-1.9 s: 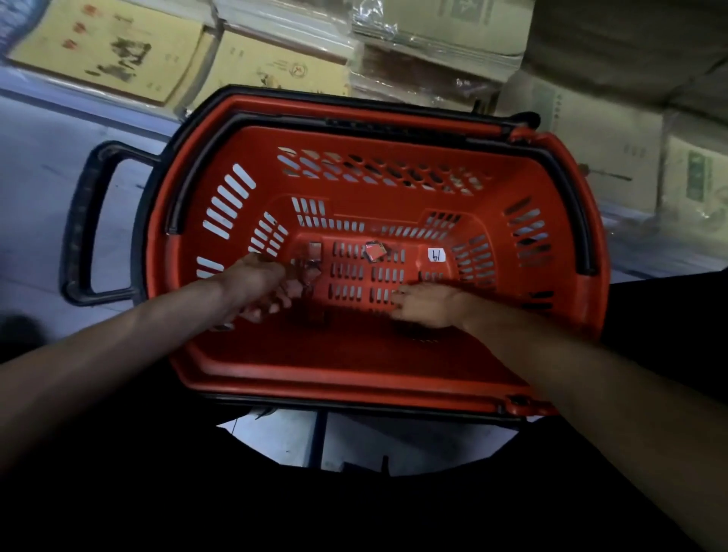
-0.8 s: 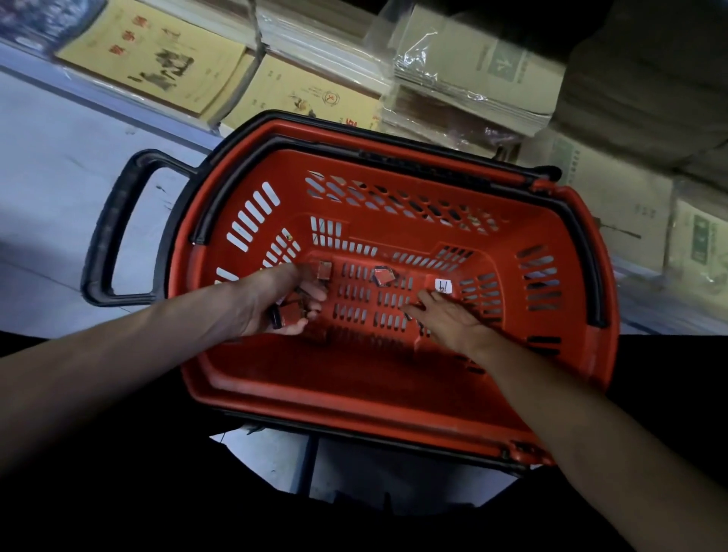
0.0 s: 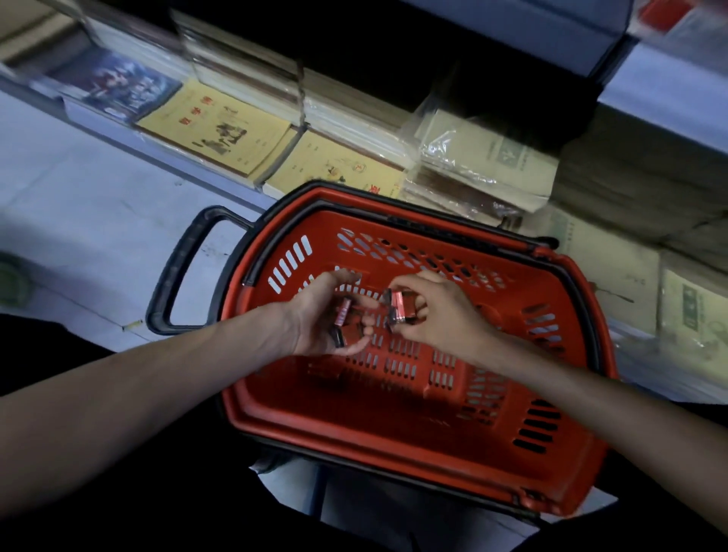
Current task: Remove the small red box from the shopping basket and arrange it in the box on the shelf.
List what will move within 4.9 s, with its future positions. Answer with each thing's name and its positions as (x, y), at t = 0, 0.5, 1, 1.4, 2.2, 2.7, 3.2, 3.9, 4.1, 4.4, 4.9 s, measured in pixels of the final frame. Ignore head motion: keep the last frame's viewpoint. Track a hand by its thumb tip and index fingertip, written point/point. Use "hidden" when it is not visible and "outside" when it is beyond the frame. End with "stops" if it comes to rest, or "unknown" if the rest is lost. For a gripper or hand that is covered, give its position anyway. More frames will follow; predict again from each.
bunch of small red boxes: (342, 322) (344, 288) (314, 299) (329, 296) (445, 260) (641, 133) (693, 21) outside outside outside outside
small red box: (402, 305) (361, 272) (322, 281) (337, 280) hidden hidden hidden hidden hidden hidden hidden
small red box: (398, 324) (398, 324) (391, 319) (396, 312) (473, 217) outside outside hidden hidden hidden hidden
left hand: (362, 278)/(375, 306) (374, 258)/(380, 259) (334, 282)/(345, 280) (341, 250)/(361, 270) (498, 167)/(506, 216) outside outside outside outside outside outside
right hand: (397, 329)/(388, 289) (395, 241)/(395, 249) (405, 339)/(386, 322) (395, 328)/(387, 306) (465, 239)/(460, 202) (717, 83)/outside outside outside outside outside outside

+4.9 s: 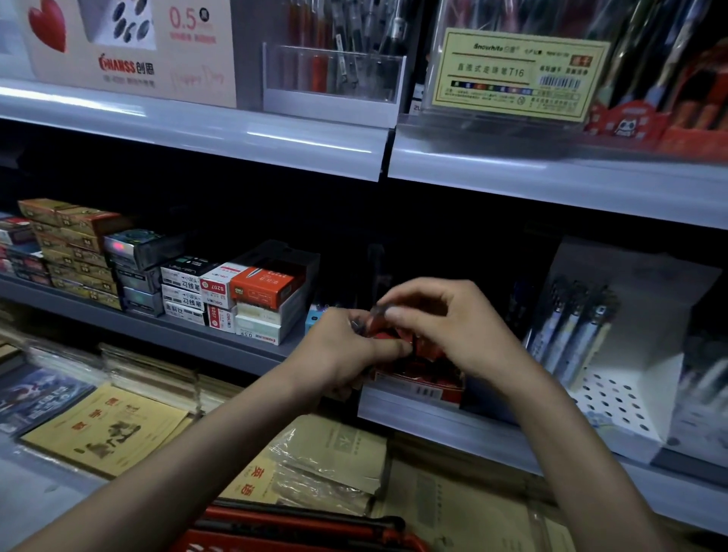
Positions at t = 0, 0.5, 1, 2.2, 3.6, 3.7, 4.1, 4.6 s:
bunch of small red boxes: (342, 359) (337, 352) hidden (379, 359) (358, 367) (351, 360) (339, 355) (365, 345)
left hand: (407, 344)/(395, 341) (375, 320)/(355, 337) (415, 344)/(390, 348) (411, 330)/(418, 328) (359, 290)/(372, 346) (345, 294)/(376, 344) (343, 341)/(351, 327) (389, 306)/(388, 319)
right hand: (390, 312)/(383, 302) (431, 319)/(427, 315) (400, 322)/(390, 315) (417, 329)/(414, 312) (374, 336)/(377, 318) (388, 319)/(392, 303) (401, 334)/(390, 324) (391, 320)/(390, 314)

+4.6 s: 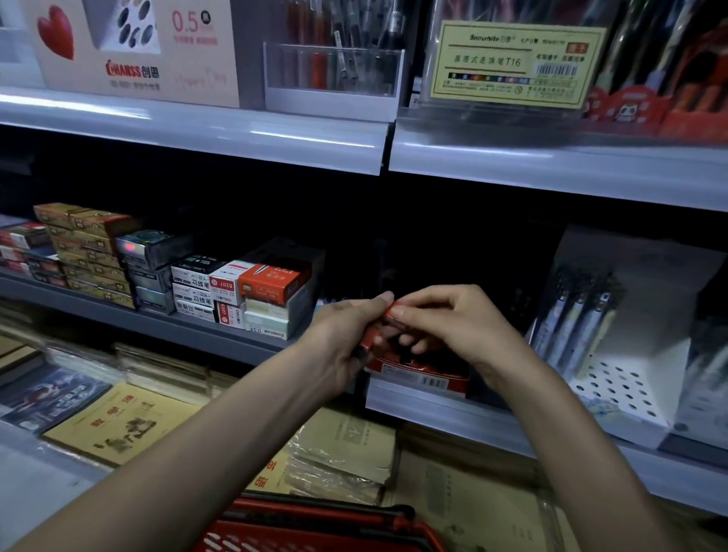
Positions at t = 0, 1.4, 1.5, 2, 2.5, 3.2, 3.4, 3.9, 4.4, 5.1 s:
bunch of small red boxes: (371, 337) (384, 335) (386, 330) hidden hidden hidden hidden hidden hidden hidden
left hand: (393, 298)/(393, 312) (387, 309)/(408, 307) (377, 324)/(399, 306) (438, 311)/(436, 294) (440, 343)/(438, 335) (329, 444)/(330, 381) (259, 531)/(265, 447) outside outside outside
right hand: (396, 312)/(395, 307) (459, 300)/(459, 286) (465, 310)/(456, 297) (477, 322)/(463, 315) (477, 330)/(463, 324) (372, 436)/(387, 364) (319, 512)/(329, 435) outside outside outside

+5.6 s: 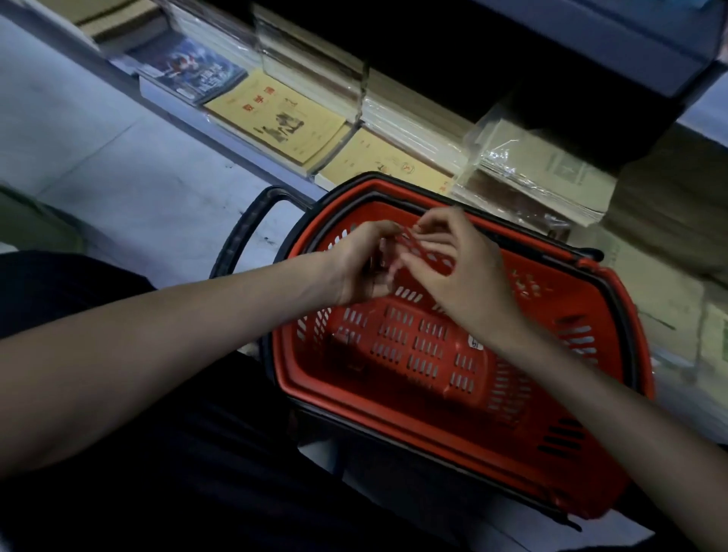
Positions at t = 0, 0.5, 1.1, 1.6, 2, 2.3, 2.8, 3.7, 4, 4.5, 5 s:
small red box: (384, 257) hidden hidden hidden (394, 251) (424, 211) (376, 75) outside outside outside outside
small red box: (405, 241) hidden hidden hidden (415, 237) hidden hidden outside outside outside outside
small red box: (347, 335) (347, 335) (367, 326) (387, 319) (447, 252) (454, 200) outside outside outside hidden hidden
left hand: (400, 230)/(401, 253) (382, 248)/(381, 268) (372, 261)/(371, 276) (384, 251)/(395, 269) (414, 223)/(430, 247) (444, 160)/(462, 193) (401, 21)/(411, 38) outside outside outside outside
right hand: (403, 256)/(420, 227) (381, 363)/(349, 326) (349, 352)/(342, 331) (388, 330)/(379, 308) (446, 278)/(441, 232) (452, 227)/(453, 175) (424, 17)/outside outside outside outside outside

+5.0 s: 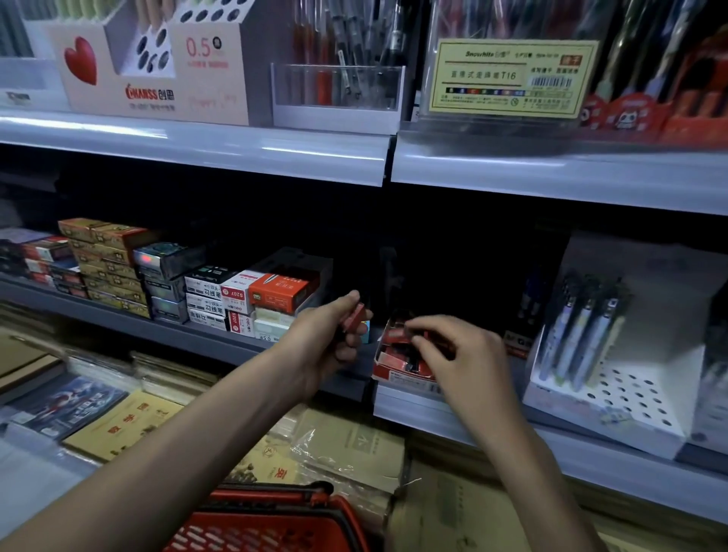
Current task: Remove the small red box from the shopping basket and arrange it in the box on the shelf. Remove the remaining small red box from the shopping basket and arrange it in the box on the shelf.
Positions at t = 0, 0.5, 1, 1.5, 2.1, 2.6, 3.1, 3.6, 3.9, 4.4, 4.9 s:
red shopping basket: (256, 528) (256, 528) (256, 528) (256, 528) (256, 528) (256, 528) (256, 528) (256, 528) outside outside outside
small red box: (354, 318) (402, 336) (433, 358) hidden hidden hidden hidden hidden hidden hidden hidden
left hand: (361, 298)/(373, 316) (395, 325)/(401, 324) (373, 334)/(392, 314) (443, 313)/(444, 294) (434, 377)/(450, 362) (377, 411)/(384, 365) outside/(205, 517) outside outside outside outside
right hand: (416, 338)/(406, 320) (422, 322)/(415, 311) (443, 366)/(434, 352) (488, 359)/(458, 352) (470, 372)/(462, 349) (422, 421)/(438, 366) outside/(326, 487) outside outside outside outside

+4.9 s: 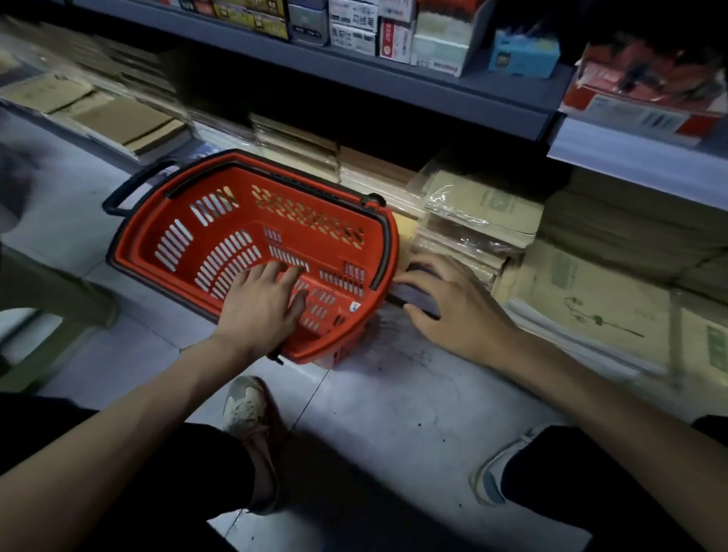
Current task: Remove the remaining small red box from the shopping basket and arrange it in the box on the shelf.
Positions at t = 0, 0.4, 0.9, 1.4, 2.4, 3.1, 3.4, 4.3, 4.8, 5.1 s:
red shopping basket: (256, 256) (350, 118) stops
small red box: hidden hidden hidden hidden (673, 9) (629, 41) (631, 12) (585, 13) (596, 9) (589, 7)
left hand: (304, 294)/(294, 273) (409, 262)/(398, 217) (598, 167)/(584, 93) (599, 104)/(597, 83) (614, 36)/(640, 30) (580, 26)/(608, 10) (606, 16)/outside (560, 24)/(571, 22) (570, 12)/(576, 22) (562, 18)/(572, 18)
right hand: (408, 304)/(395, 278) (453, 275)/(447, 239) (677, 146)/(713, 73) (712, 89)/(704, 97) (726, 63)/(723, 49) (635, 31)/(655, 42) outside (604, 53)/(622, 55) (639, 34)/(622, 39) (641, 37)/(614, 42)

